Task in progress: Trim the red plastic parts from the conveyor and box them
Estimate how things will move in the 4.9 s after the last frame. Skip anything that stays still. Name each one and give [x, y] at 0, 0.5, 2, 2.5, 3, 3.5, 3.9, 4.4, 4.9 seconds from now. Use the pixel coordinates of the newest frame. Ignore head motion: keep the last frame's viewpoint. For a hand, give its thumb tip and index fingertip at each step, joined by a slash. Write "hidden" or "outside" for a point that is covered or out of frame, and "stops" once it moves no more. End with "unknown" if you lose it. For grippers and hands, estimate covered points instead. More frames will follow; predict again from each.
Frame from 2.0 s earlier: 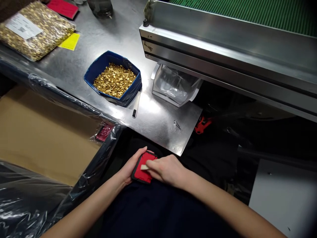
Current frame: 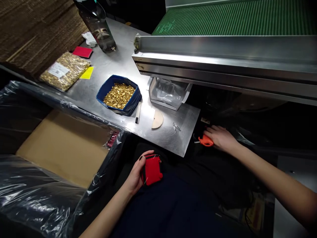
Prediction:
red plastic part with black rim: [153, 169] [156, 168] [167, 139] [167, 134] stops
orange air blow gun: [206, 140] [189, 180] [234, 160] [290, 194] [251, 195] [249, 191] [249, 191] [252, 191] [255, 190]
left hand: [146, 156]/[153, 152] [162, 174]/[161, 153] [171, 134]/[165, 129] [253, 171]/[288, 169] [259, 185]/[256, 186] [251, 179]/[247, 180] [251, 178]/[247, 180] [253, 178]/[249, 180] [255, 176]/[251, 178]
right hand: [209, 140]/[204, 135] [199, 182]/[202, 181] [222, 149]/[223, 144] [275, 179]/[271, 164] outside outside outside outside outside/[288, 237]

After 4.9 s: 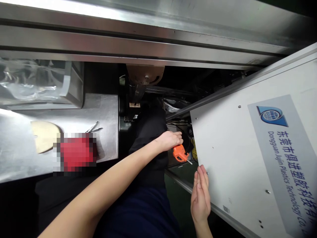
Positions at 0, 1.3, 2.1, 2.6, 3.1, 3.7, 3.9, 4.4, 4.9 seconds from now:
red plastic part with black rim: [78, 153] [78, 153] [78, 153] [78, 153] [78, 153] [75, 161] [75, 159] [76, 165] [79, 215]
orange air blow gun: [180, 153] [179, 154] [145, 127] [128, 116] [128, 117] [129, 116] [129, 116] [130, 121] [122, 194]
left hand: [179, 142]/[177, 145] [179, 142]/[179, 145] [124, 172]/[131, 167] [83, 200]/[91, 193] [61, 195]/[70, 194] [42, 150]/[48, 141] [68, 156]/[42, 147] [76, 173]/[48, 157] outside/[70, 199]
right hand: [200, 184]/[200, 171] [196, 172]/[196, 182] [149, 131]/[146, 120] [132, 120]/[128, 111] [134, 121]/[131, 110] [144, 123]/[144, 118] [152, 126]/[147, 119] [136, 116]/[128, 112] [140, 180]/[139, 182]

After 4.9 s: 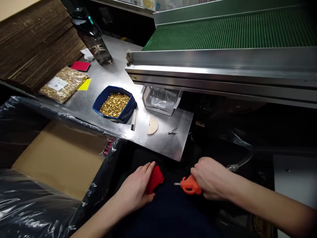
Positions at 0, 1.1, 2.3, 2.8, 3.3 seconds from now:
red plastic part with black rim: [155, 178] [165, 148] [163, 147] stops
orange air blow gun: [192, 186] [196, 131] [199, 126] stops
small clear plastic bag: hidden hidden [160, 99] [166, 114] [165, 134]
left hand: [150, 194]/[158, 164] [168, 155]/[158, 133] [164, 91]/[161, 94] [160, 111]/[161, 118] [172, 134]/[167, 132]
right hand: [203, 187]/[202, 187] [195, 129]/[194, 124] unknown

